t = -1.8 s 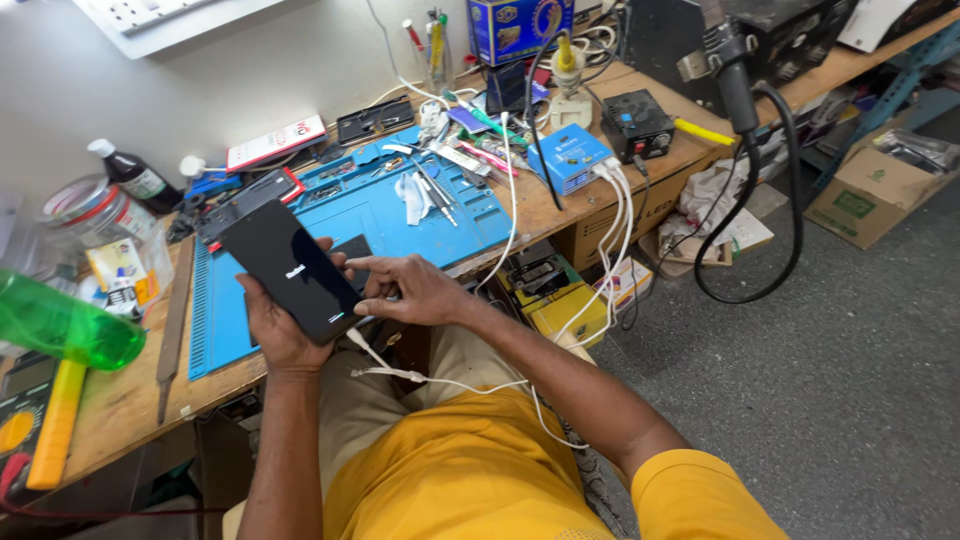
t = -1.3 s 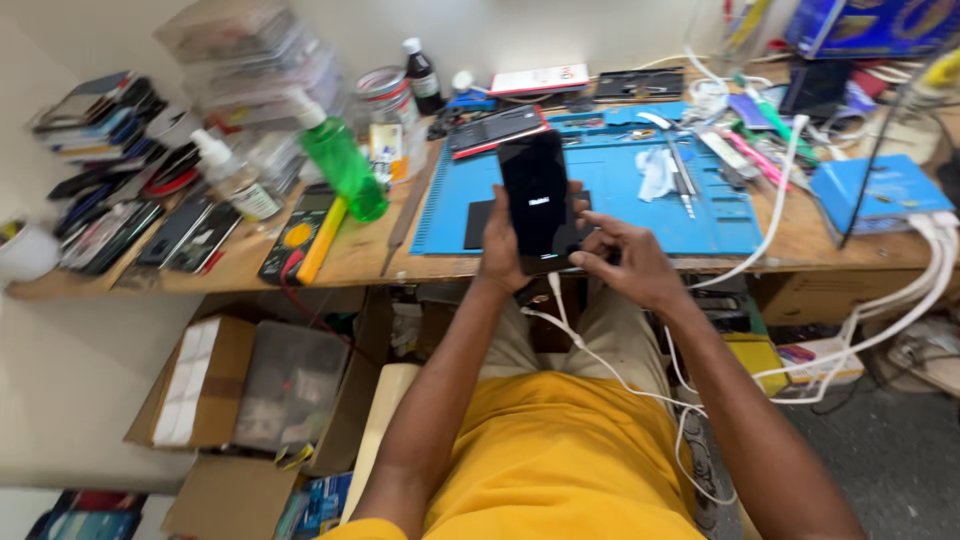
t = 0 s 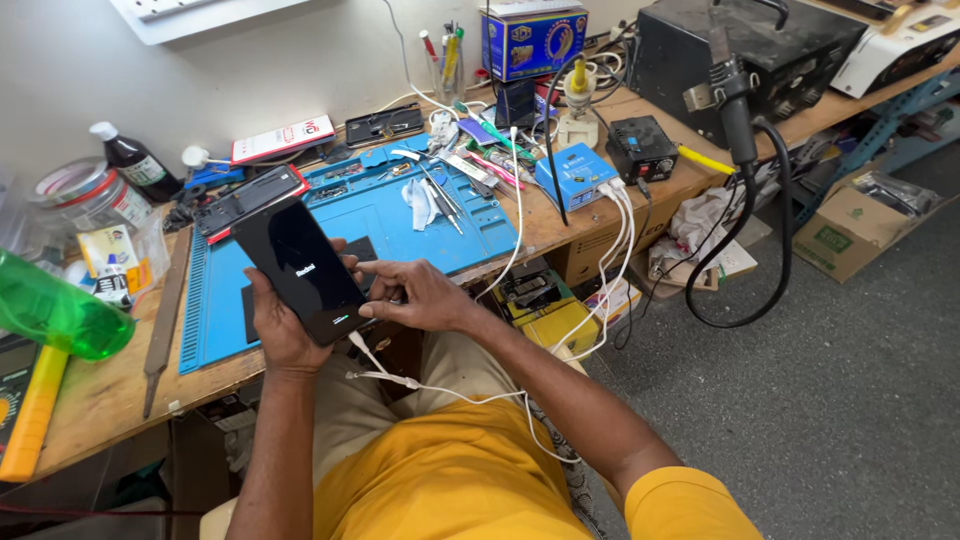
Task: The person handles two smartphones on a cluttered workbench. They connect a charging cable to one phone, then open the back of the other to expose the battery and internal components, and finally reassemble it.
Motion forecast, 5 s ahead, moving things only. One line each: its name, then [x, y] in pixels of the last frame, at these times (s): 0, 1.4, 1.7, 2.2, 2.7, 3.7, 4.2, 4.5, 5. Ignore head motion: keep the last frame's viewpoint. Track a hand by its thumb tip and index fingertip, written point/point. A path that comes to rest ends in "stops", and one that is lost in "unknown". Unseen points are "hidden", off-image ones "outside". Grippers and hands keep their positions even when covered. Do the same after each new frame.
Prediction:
black Redmi smartphone: [303, 273] [367, 263] [386, 262] [417, 287] [395, 240] stops
black smartphone with exposed battery: [514, 104] [514, 104] [514, 104] [615, 119] [604, 104] [588, 279] [564, 266] [525, 229] [485, 202]
white knotted multi-connector charging cable: [411, 382] [457, 393] [466, 389] [498, 414] [493, 342] stops
white charging cable: [521, 233] [521, 233] [521, 233] [521, 233] [657, 301] [714, 479] [662, 447] [609, 420] [537, 364]
left hand: [240, 271]/[311, 235] [319, 242]/[381, 223] [360, 228]/[390, 224] [411, 274]/[415, 279] [431, 302]/[395, 308] [682, 329]/[658, 291] [629, 300]/[609, 269] [527, 235]/[542, 216] [449, 200]/[444, 176]
right hand: [362, 315]/[353, 269] [528, 77]/[538, 56] [569, 105]/[606, 79] [616, 112]/[644, 95] [644, 114]/[645, 92] [724, 332]/[713, 317] [668, 305]/[659, 299] [610, 273]/[590, 257] [524, 258]/[515, 241]

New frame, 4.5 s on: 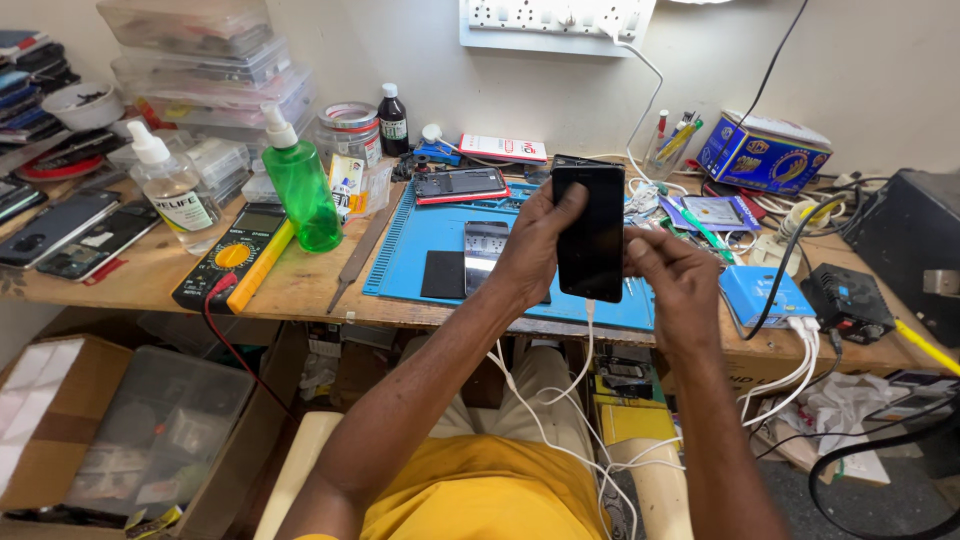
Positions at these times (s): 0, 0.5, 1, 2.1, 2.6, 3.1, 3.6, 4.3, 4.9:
black smartphone with exposed battery: [590, 233] [563, 197] [561, 191] [592, 182] [607, 177] [607, 177] [610, 175] [582, 186] [570, 190]
white charging cable: [578, 381] [544, 330] [552, 314] [574, 309] [590, 301] [589, 294] [590, 287] [620, 276] [599, 274]
left hand: [579, 187]/[596, 185] [541, 161]/[546, 148] [564, 158]/[559, 142] [562, 189]/[547, 175] [585, 192]/[585, 182] [589, 174]/[591, 167] [593, 165]/[592, 163] [568, 179]/[579, 167] [568, 183]/[564, 178]
right hand: [627, 248]/[619, 235] [574, 236]/[575, 224] [573, 230]/[575, 220] [601, 216]/[600, 206] [616, 213]/[614, 204] [614, 211]/[614, 203] [613, 203]/[615, 193] [619, 175]/[618, 162] [590, 180]/[590, 179]

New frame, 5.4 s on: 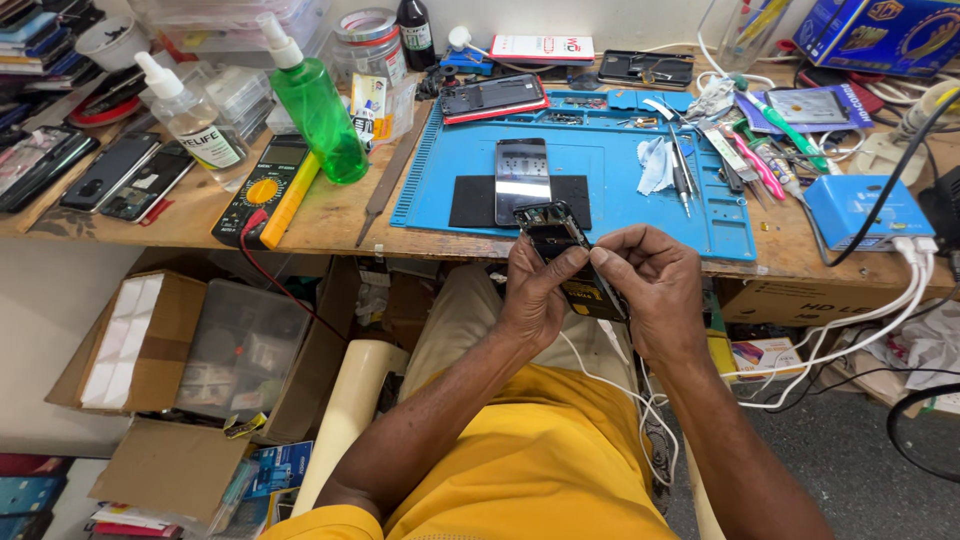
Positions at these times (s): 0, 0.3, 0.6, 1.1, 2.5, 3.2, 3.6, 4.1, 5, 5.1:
black smartphone with exposed battery: [570, 261] [578, 259] [567, 240] [568, 225] [566, 164] [583, 143] [582, 121] [622, 58] [665, 3] outside
white charging cable: [645, 382] [653, 378] [629, 338] [625, 318] [598, 263] [615, 247] [630, 204] [679, 147] [713, 26] [725, 20]
left hand: [578, 253]/[565, 234] [585, 251]/[569, 229] [564, 230]/[557, 214] [574, 219]/[562, 202] [563, 147]/[564, 145] [582, 125]/[580, 121] [568, 107]/[573, 109] [607, 55]/[615, 14] [648, 2]/outside outside
right hand: [597, 253]/[599, 245] [605, 253]/[607, 246] [588, 230]/[591, 222] [594, 215]/[594, 206] [585, 150]/[583, 136] [623, 134]/[599, 113] [590, 130]/[587, 95] [638, 70]/[617, 47] [682, 18]/outside [691, 12]/outside

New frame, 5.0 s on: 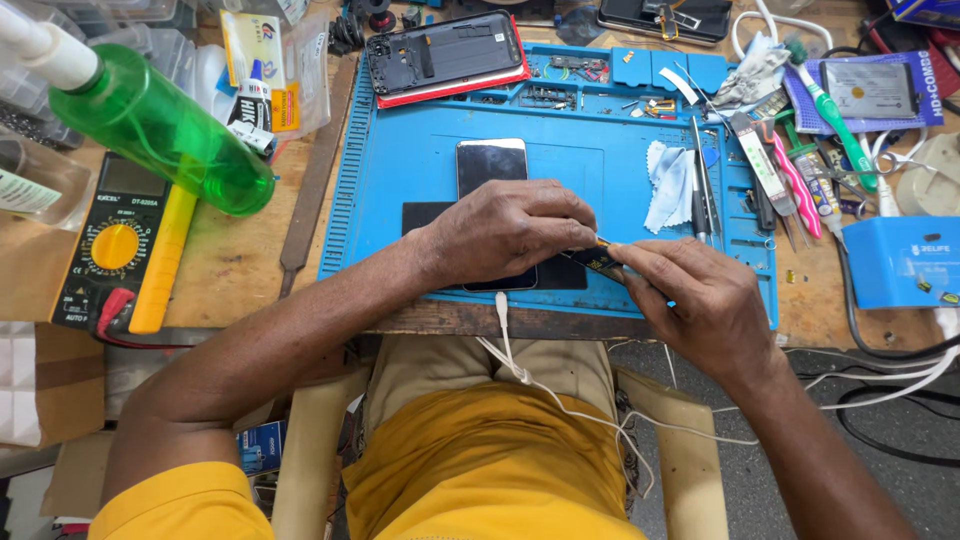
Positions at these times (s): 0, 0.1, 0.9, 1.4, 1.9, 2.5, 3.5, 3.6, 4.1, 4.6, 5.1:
black smartphone with exposed battery: [603, 258] [621, 245] [702, 192] [722, 211] [725, 232] [729, 266] [729, 309] [734, 308] [722, 332] [735, 313] [764, 306]
white charging cable: [670, 364] [697, 352] [793, 279] [811, 294] [884, 290] [894, 332] [802, 417] [807, 418] [813, 458] [822, 485] [841, 485]
left hand: [574, 251]/[591, 242] [591, 243]/[612, 233] [658, 203]/[688, 184] [654, 215]/[694, 209] [675, 228]/[717, 216] [678, 260]/[716, 253] [664, 290]/[698, 286] [666, 292]/[702, 288] [673, 313]/[707, 299] [714, 275]/[735, 255] [754, 167]/[769, 212]
right hand: [629, 277]/[619, 246] [645, 268]/[635, 237] [708, 230]/[697, 198] [728, 218]/[717, 200] [719, 232]/[717, 228] [722, 261]/[730, 263] [734, 302]/[728, 278] [738, 325]/[732, 297] [737, 339]/[727, 310] [701, 367]/[763, 268] [724, 361]/[784, 265]

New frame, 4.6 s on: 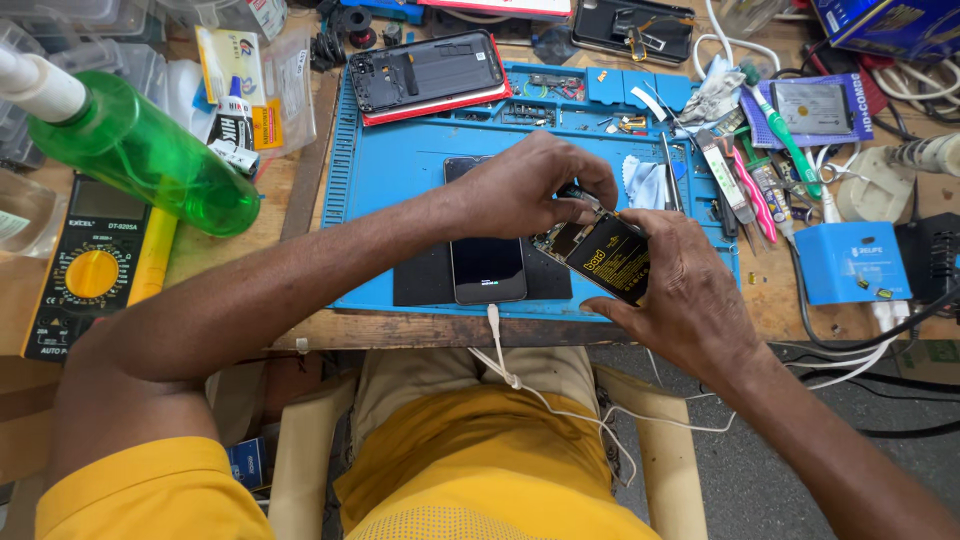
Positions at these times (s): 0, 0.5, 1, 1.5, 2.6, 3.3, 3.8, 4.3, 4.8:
black smartphone with exposed battery: [603, 247] [623, 241] [782, 250] [774, 322] [905, 158] [870, 182] [913, 203] stops
white charging cable: [654, 368] [663, 365] [639, 354] [693, 427] [728, 344] [796, 370] [874, 410] stops
left hand: [594, 222]/[608, 204] [610, 126]/[635, 168] [650, 254]/[669, 210] [782, 291]/[772, 286] [624, 307]/[638, 227] [457, 413]/[456, 326] [471, 405]/[456, 333] [524, 453]/[482, 334] [520, 431]/[482, 332]
right hand: [591, 303]/[628, 212] [609, 296]/[651, 212] [806, 308]/[757, 214] [803, 380]/[737, 278] [918, 176]/[895, 170] [886, 209]/[890, 217] [749, 374]/[756, 349] [663, 381]/[667, 354] [669, 366]/[670, 342]

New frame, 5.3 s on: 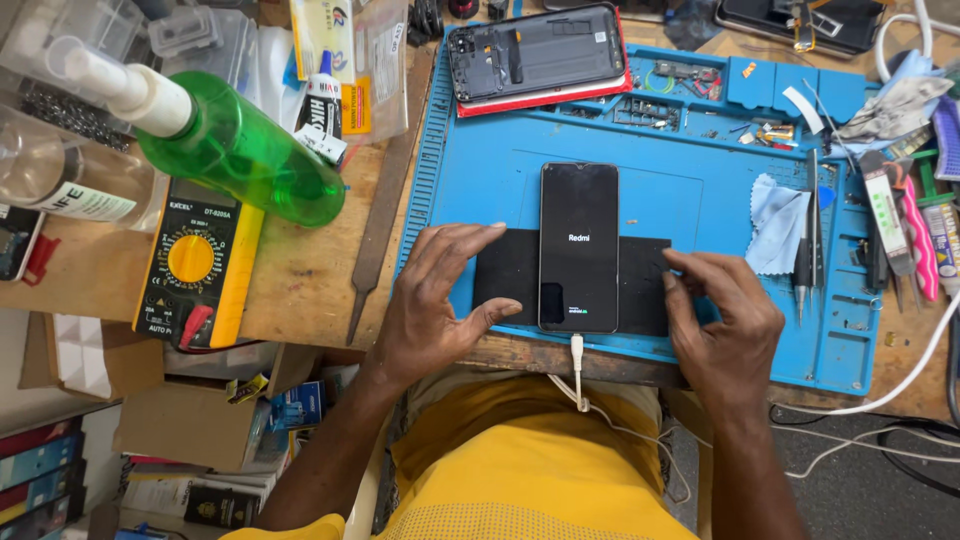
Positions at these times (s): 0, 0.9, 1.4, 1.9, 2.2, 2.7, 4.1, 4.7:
black Redmi smartphone: [579, 247] [579, 247] [579, 247] [579, 247] [579, 247] [579, 247] [598, 219] [594, 225]
white knotted multi-connector charging cable: [582, 403] [582, 403] [582, 403] [582, 403] [582, 403] [582, 403] [569, 383] [572, 389]
left hand: [520, 311]/[498, 229] [449, 318]/[440, 306] [457, 362]/[451, 353] [511, 335]/[500, 259] [531, 328]/[511, 237] [507, 299]/[514, 229] [551, 259]/[573, 235] [573, 170]/[581, 110]
right hand: [671, 278]/[673, 252] [679, 373]/[693, 361] [636, 426]/[645, 418] [618, 353]/[645, 300] [604, 319]/[634, 255] [629, 290]/[648, 236] [610, 280]/[611, 244] [609, 279]/[606, 239]

